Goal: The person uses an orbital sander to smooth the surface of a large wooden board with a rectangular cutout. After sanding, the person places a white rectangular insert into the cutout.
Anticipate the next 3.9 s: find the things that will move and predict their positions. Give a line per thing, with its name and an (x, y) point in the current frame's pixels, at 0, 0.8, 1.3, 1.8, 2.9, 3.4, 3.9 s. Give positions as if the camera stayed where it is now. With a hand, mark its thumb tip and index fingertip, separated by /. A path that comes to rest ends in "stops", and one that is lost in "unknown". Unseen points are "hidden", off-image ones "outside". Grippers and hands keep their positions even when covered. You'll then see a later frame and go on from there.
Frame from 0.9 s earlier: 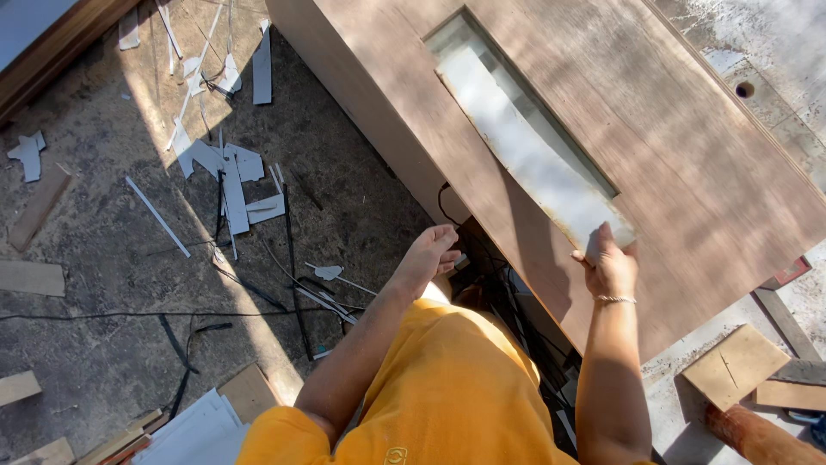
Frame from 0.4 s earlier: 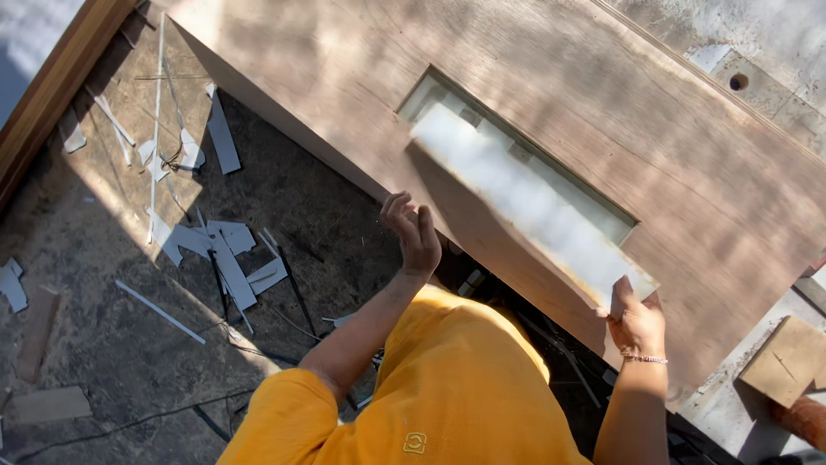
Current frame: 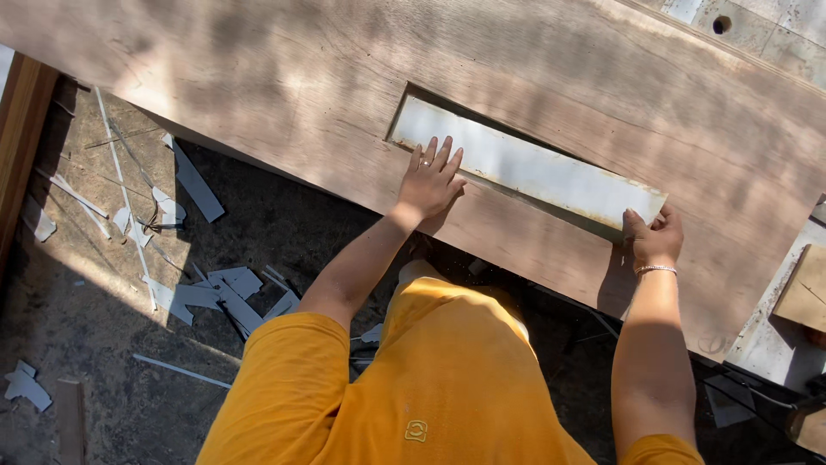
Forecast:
orange glue bottle with flat spreader on top: outside outside outside outside outside outside (515, 295)
left hand: (466, 184)/(461, 152) (469, 178)/(444, 158) (476, 172)/(445, 156) (457, 160)/(435, 156) (686, 286)/(660, 216) outside (508, 360)/(496, 296)
right hand: (628, 213)/(650, 201) (605, 228)/(640, 215) (585, 213)/(610, 225) (591, 216)/(617, 220) outside outside (562, 374)/(617, 339)

